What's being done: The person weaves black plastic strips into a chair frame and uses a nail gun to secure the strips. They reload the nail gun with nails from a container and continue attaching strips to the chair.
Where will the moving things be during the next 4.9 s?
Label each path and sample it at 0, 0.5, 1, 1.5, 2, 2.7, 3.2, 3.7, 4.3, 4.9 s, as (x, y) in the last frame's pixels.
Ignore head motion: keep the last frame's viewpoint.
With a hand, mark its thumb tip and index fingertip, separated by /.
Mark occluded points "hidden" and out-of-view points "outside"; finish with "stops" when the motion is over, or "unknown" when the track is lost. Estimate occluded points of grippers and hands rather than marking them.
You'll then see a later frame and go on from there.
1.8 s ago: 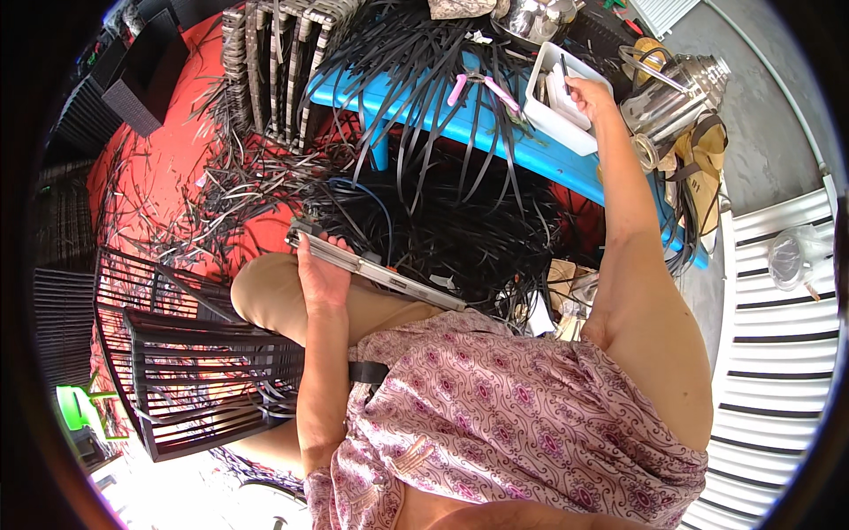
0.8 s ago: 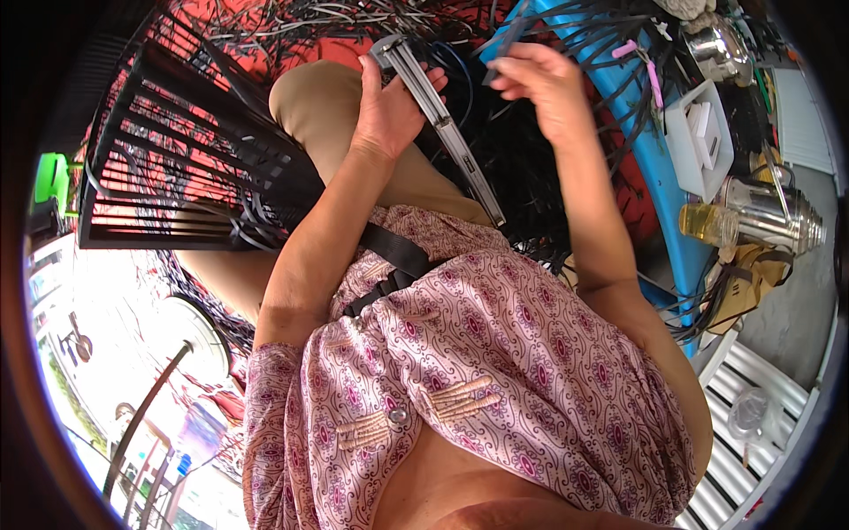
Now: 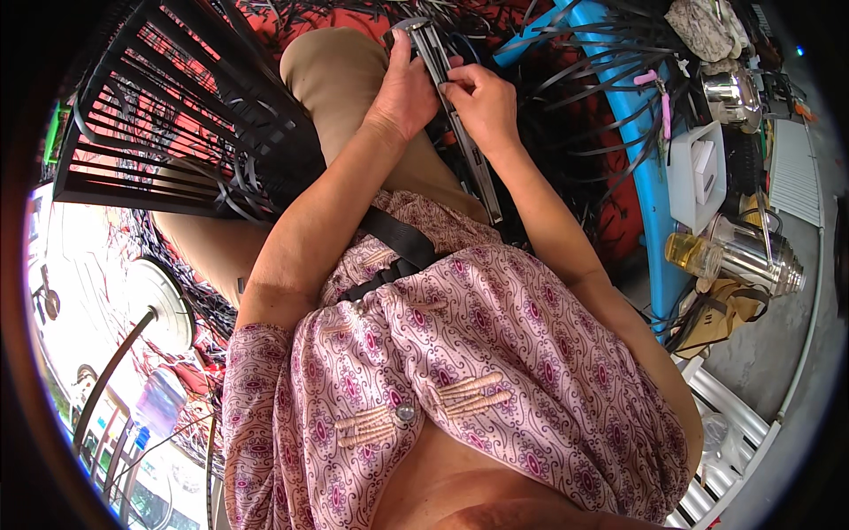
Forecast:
gray pneumatic nail gun: (448, 99) (448, 99) (434, 112) (437, 113) (440, 114) (439, 114) (440, 114) (440, 115) (446, 101) (446, 100)
strip of metal nails: hidden hidden hidden hidden hidden (702, 167) (700, 166) (701, 168) (630, 114) (436, 41)
left hand: (389, 31)/(458, 50) (384, 32)/(453, 52) (375, 31)/(433, 54) (381, 34)/(431, 56) (382, 36)/(433, 57) (387, 36)/(434, 60) (387, 37)/(434, 60) (389, 35)/(434, 60) (389, 34)/(446, 59) (387, 32)/(457, 46)
right hand: (445, 87)/(452, 73) (459, 85)/(463, 77) (719, 154)/(723, 149) (703, 177)/(703, 180) (709, 161)/(708, 163) (702, 168)/(702, 171) (700, 169)/(702, 171) (699, 171)/(700, 170) (732, 160)/(737, 155) (439, 41)/(446, 22)

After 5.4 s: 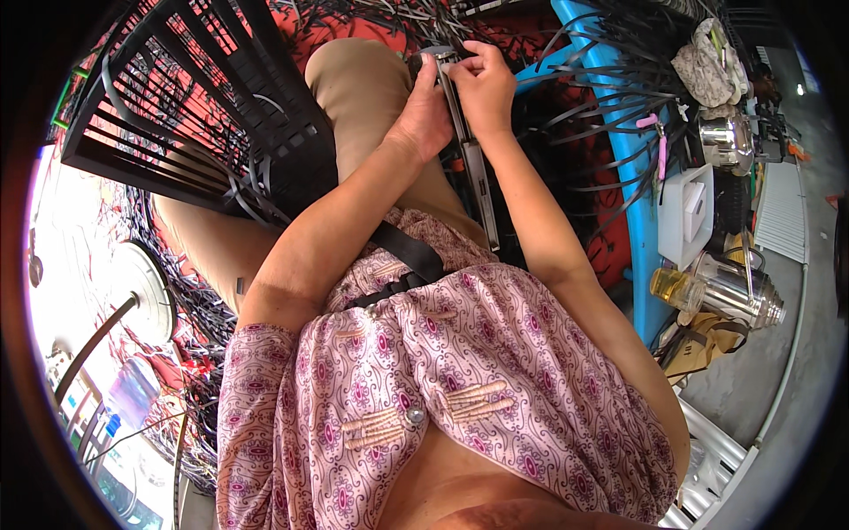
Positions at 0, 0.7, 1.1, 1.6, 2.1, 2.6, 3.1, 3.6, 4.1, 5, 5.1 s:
gray pneumatic nail gun: (460, 122) (462, 113) (466, 108) (678, 175) (690, 219) (544, 106) (541, 87) (659, 66) (645, 67) (653, 89) (653, 89)
black woven chair frame: (196, 113) (196, 113) (196, 113) (196, 113) (196, 113) (196, 113) (196, 113) (196, 113) (196, 113) (196, 113) (224, 95)
black plastic strip: hidden hidden hidden hidden hidden hidden hidden hidden (229, 159) (134, 21) (132, 24)
left hand: (420, 51)/(480, 72) (410, 43)/(479, 74) (413, 41)/(488, 67) (595, 210)/(658, 90) (607, 234)/(638, 130) (594, 126)/(561, 85) (494, 64)/(523, 58) (354, 96)/(363, 106) (180, 99)/(198, 101) unknown
right hand: (452, 63)/(467, 46) (452, 97)/(481, 25) (448, 41)/(450, 23) unknown

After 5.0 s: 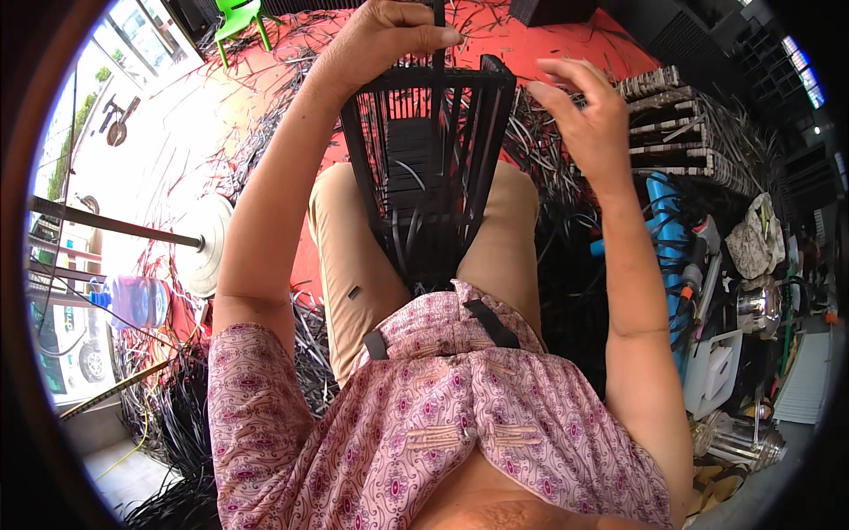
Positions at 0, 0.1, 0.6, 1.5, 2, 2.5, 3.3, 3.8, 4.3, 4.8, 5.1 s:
black plastic strip: (439, 60) (436, 60) (435, 56) (415, 135) (427, 104) (431, 85) (432, 96) (438, 105) (426, 67) (415, 64) (436, 87)
left hand: (452, 33)/(441, 45) (446, 36)/(434, 49) (439, 38)/(413, 54) (397, 119)/(403, 106) (424, 108)/(426, 108) (428, 84)/(439, 79) (427, 80)/(438, 84) (436, 112)/(437, 138) (399, 23)/(417, 66) (424, 96)/(405, 69) (429, 94)/(434, 95)
right hand: (536, 87)/(545, 67) (493, 77)/(499, 52) (422, 100)/(452, 74) (426, 94)/(423, 76) (428, 93)/(423, 74) (421, 99)/(438, 38) (430, 88)/(441, 61) (436, 102)/(432, 68) (428, 65)/(435, 66) (421, 73)/(426, 83) (425, 85)/(432, 76)

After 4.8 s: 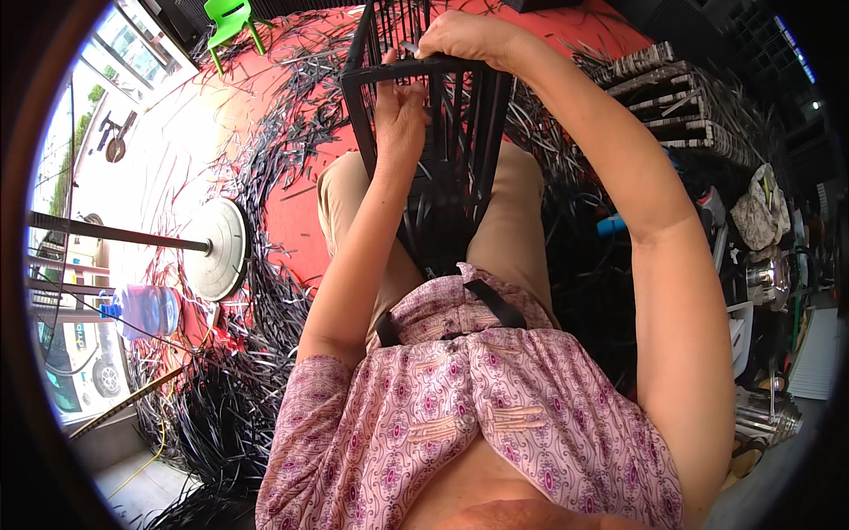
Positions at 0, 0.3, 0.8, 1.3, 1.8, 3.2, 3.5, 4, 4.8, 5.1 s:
black plastic strip: (410, 50) (432, 72) (426, 97) (420, 61) (365, 37) (421, 87) (416, 85) (403, 72) stops
left hand: (421, 80)/(401, 56) (426, 78)/(431, 79) (418, 102)/(428, 126) (418, 43)/(422, 78) (347, 44)/(367, 74) (409, 86)/(422, 94) (406, 75)/(419, 88) (394, 80)/(375, 62) (399, 78)/(389, 64) (399, 77)/(387, 67)
right hand: (417, 58)/(422, 68) (421, 70)/(428, 62) (426, 79)/(417, 57) (415, 75)/(414, 54) (406, 65)/(418, 60) (420, 68)/(413, 60) (416, 81)/(423, 61) (408, 82)/(415, 57) stops

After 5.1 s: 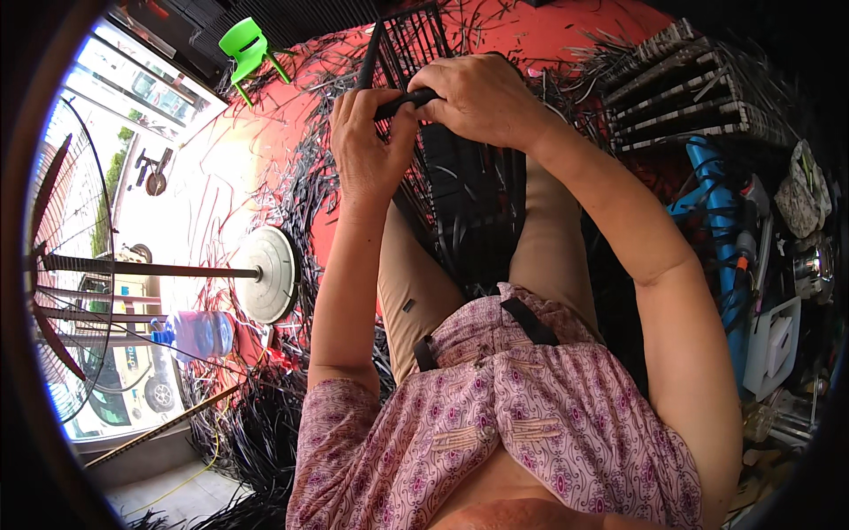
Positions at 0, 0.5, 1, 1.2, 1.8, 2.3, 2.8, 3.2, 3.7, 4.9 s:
gray pneumatic nail gun: (751, 228) (751, 228) (751, 228) (751, 228) (756, 213) (800, 225) (493, 180) (469, 171) (462, 169) (769, 222)
black woven chair frame: (455, 166) (457, 163) (463, 156) (456, 149) (465, 141) (450, 166) (425, 174) (418, 176) (418, 177) (471, 221)
black plastic strip: (413, 99) (392, 105) (413, 97) (386, 106) (410, 104) (416, 100) (415, 98) (412, 99) (411, 98) hidden
left hand: (407, 109)/(394, 101) (392, 110)/(385, 99) (402, 105)/(392, 95) (384, 106)/(377, 98) (392, 110)/(385, 103) (406, 104)/(395, 98) (409, 104)/(397, 92) (407, 105)/(396, 92) (407, 105)/(395, 92) (438, 65)/(430, 64)
right hand: (418, 107)/(421, 89) (404, 107)/(418, 95) (494, 78)/(505, 28) (667, 116)/(691, 98) (741, 220)/(754, 216) (777, 241)/(802, 211) (568, 206)/(523, 144) (550, 191)/(498, 136) (542, 188)/(496, 138) (768, 205)/(784, 197)

